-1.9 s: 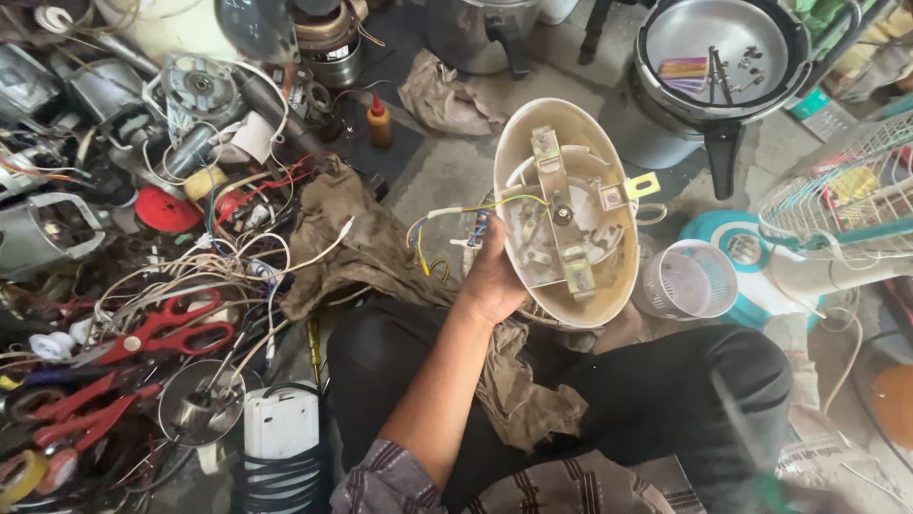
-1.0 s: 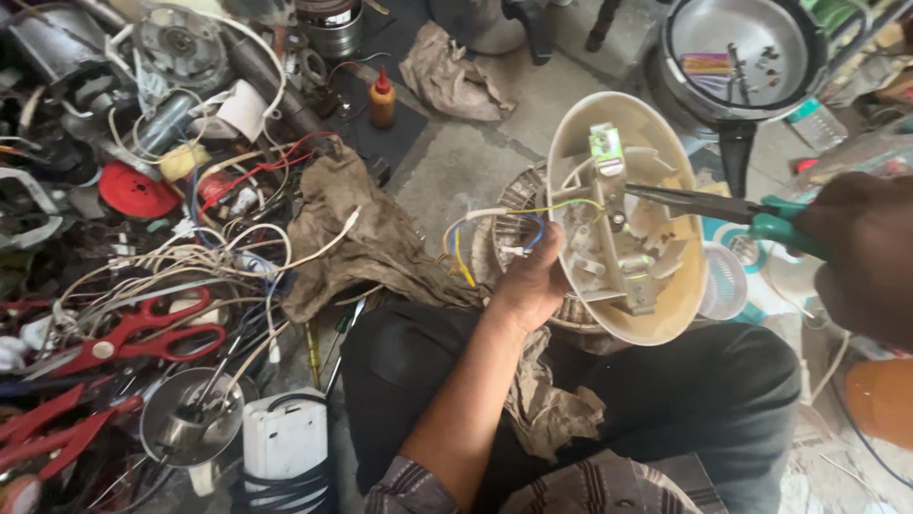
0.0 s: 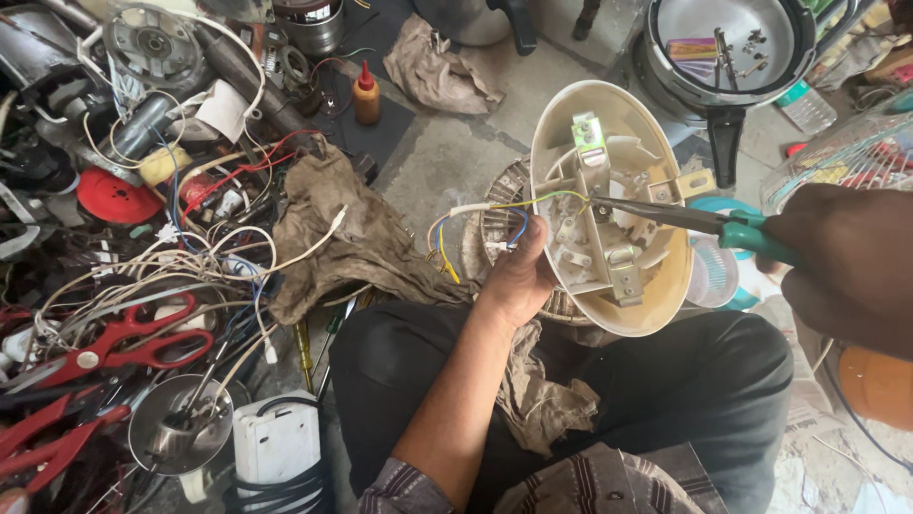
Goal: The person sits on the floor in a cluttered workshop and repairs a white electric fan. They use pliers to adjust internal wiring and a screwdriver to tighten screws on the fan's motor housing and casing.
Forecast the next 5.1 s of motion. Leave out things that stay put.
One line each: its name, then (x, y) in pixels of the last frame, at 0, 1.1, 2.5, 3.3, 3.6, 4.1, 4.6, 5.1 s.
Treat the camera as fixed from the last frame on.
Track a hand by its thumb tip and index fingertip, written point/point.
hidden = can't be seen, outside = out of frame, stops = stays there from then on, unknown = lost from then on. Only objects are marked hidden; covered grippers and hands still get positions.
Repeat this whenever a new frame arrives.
white electric fan body: (611, 208) (605, 207) (563, 192) (601, 205) stops
green-handled needle-nose pliers: (719, 226) (713, 244) (826, 216) (703, 157) (692, 164) (689, 175) (710, 208) (721, 192)
left hand: (530, 228)/(569, 200) (531, 222)/(569, 198) (498, 208)/(535, 189) (534, 218)/(563, 198) stops
right hand: (800, 282)/(770, 261) (764, 307)/(749, 296) (791, 334)/(770, 308) (788, 132)/(761, 111) (768, 144)/(748, 121) (769, 161)/(766, 139) (809, 253)/(771, 225) (793, 235)/(772, 214)

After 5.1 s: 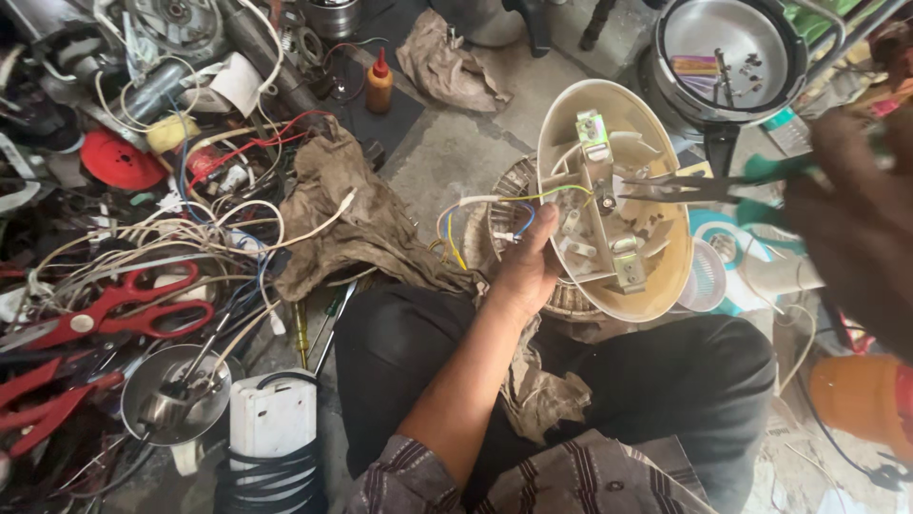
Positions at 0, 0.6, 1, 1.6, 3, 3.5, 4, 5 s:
white electric fan body: (613, 201) (570, 198) (562, 218) (535, 244) (555, 247) (607, 246) (598, 228) (645, 180)
green-handled needle-nose pliers: (735, 188) (754, 391) (620, 428) (620, 434) (610, 437) (594, 431) (596, 422) (596, 422)
left hand: (546, 210)/(573, 193) (476, 202)/(514, 177) (463, 220)/(488, 208) (425, 240)/(440, 234) (504, 255)/(504, 250) (550, 241)/(521, 191) (579, 254)/(564, 221) (721, 221)/(722, 188)
right hand: (799, 233)/(780, 213) (750, 409)/(742, 383) (648, 442)/(647, 424) (651, 441)/(650, 432) (648, 462)/(643, 438) (638, 460)/(615, 426) (666, 295)/(673, 259) (636, 236)/(675, 184)

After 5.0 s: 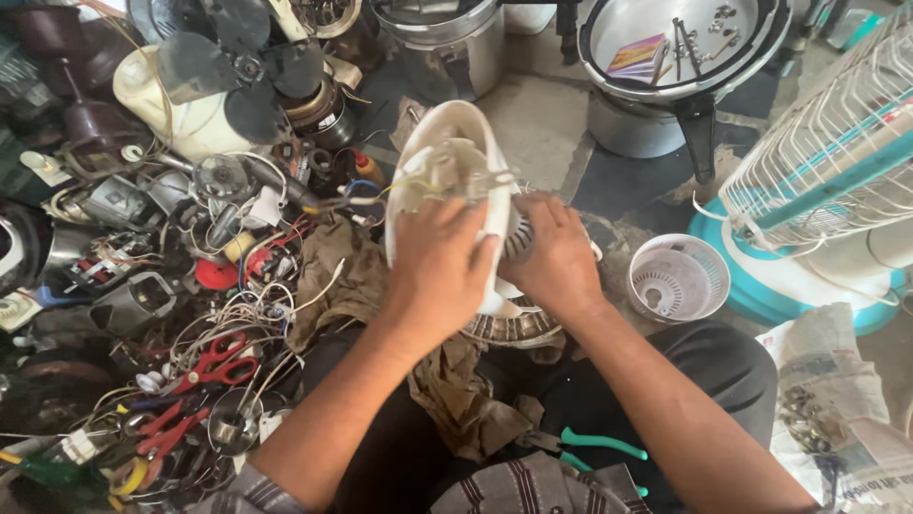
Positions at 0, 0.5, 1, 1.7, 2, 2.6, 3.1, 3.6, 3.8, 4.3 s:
white electric fan body: (459, 214) (470, 214) (435, 244) (473, 225) (469, 238) (484, 209) (486, 204) (485, 210) (483, 212) (490, 208)
left hand: (494, 242)/(489, 212) (516, 260)/(506, 220) (395, 276)/(396, 257) (403, 231)/(405, 214) (379, 264)/(347, 240) (440, 250)/(417, 220) (433, 231)/(419, 220) (425, 223)/(425, 215) (425, 221)/(426, 213) (433, 222)/(424, 207)
right hand: (504, 257)/(521, 201) (538, 180)/(525, 168) (526, 156)/(522, 139) (536, 219)/(541, 207) (541, 217)/(542, 205) (547, 221)/(554, 209) (547, 221)/(557, 208) (571, 242)/(552, 204) (584, 235)/(557, 209) (576, 225)/(563, 208)

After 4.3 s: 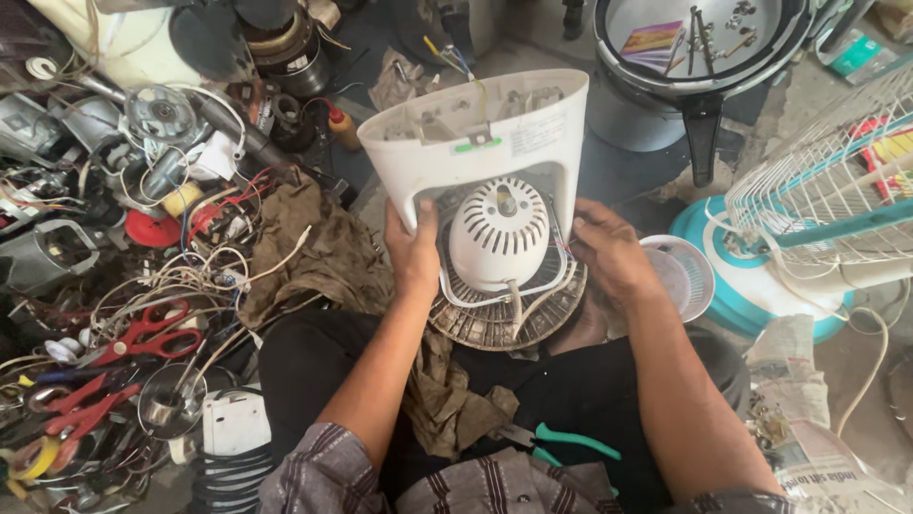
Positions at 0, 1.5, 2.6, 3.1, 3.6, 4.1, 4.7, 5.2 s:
white electric fan body: (488, 193) (500, 189) (493, 178) (485, 177) (489, 178) (492, 174) (482, 172) (467, 173)
left hand: (428, 202)/(417, 184) (465, 197)/(436, 170) (447, 212)/(416, 183) (442, 194)/(434, 154) (443, 192)/(428, 151) (448, 184)/(429, 160) (435, 180)/(413, 156) (418, 196)/(404, 187)
right hand: (576, 222)/(563, 203) (556, 225)/(591, 197) (503, 201)/(506, 159) (508, 170)/(505, 151) (509, 176)/(505, 165) (517, 167)/(508, 162) (495, 165)/(496, 176) (479, 158)/(483, 157)

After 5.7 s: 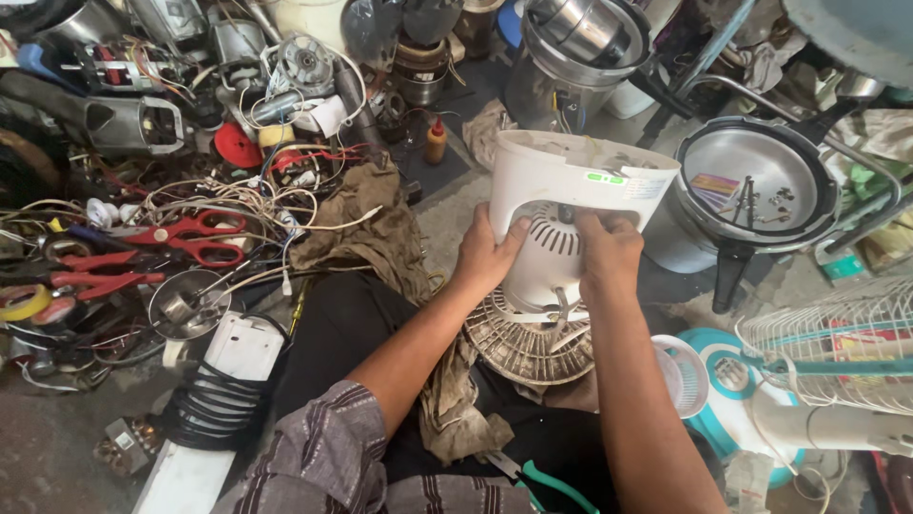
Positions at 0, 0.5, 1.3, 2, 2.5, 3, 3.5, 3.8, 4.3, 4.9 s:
left hand: (526, 222)/(502, 208) (530, 226)/(508, 208) (580, 281)/(567, 237) (596, 232)/(579, 214) (585, 232)/(571, 218) (549, 215)/(549, 218) (560, 197)/(556, 194) (560, 199)/(555, 193) (549, 195)/(549, 197) (545, 185)/(549, 187)
right hand: (584, 210)/(584, 211) (593, 219)/(597, 204) (597, 208)/(597, 193) (600, 194)/(585, 190) (602, 196)/(584, 193) (605, 203)/(591, 202) (620, 228)/(613, 216) (645, 230)/(638, 219) (638, 222)/(628, 213) (595, 234)/(614, 212)

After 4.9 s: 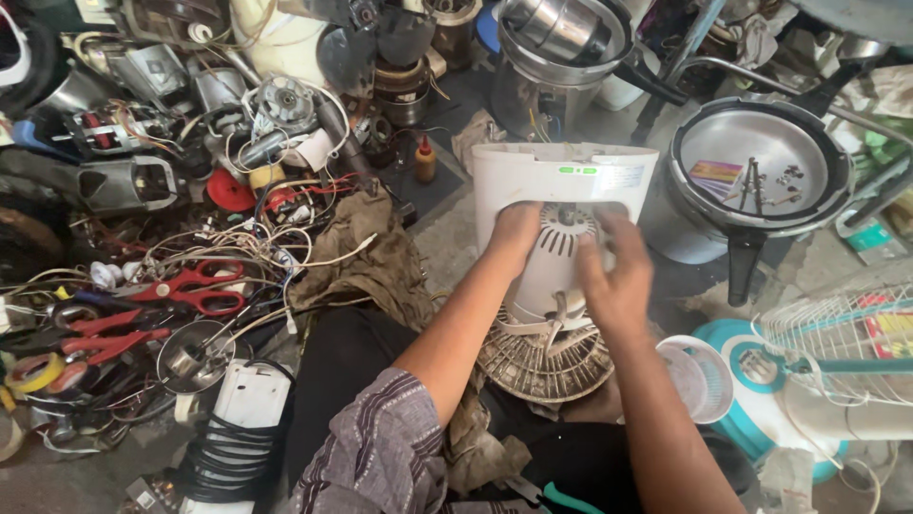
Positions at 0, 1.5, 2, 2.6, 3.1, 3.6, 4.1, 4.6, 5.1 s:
white electric fan body: (556, 228) (570, 226) (578, 228) (587, 230) (589, 228) stops
left hand: (538, 193)/(544, 193) (565, 217)/(564, 205) (596, 218)/(589, 225) (605, 220)/(600, 232) (606, 220)/(600, 225) (601, 220)/(588, 208) stops
right hand: (592, 241)/(610, 216) (574, 241)/(590, 215) (609, 242)/(615, 214) (622, 255)/(623, 232) (626, 255)/(632, 227) (622, 253)/(629, 223) (622, 249)/(638, 208) (621, 247)/(634, 213) (626, 249)/(639, 218)

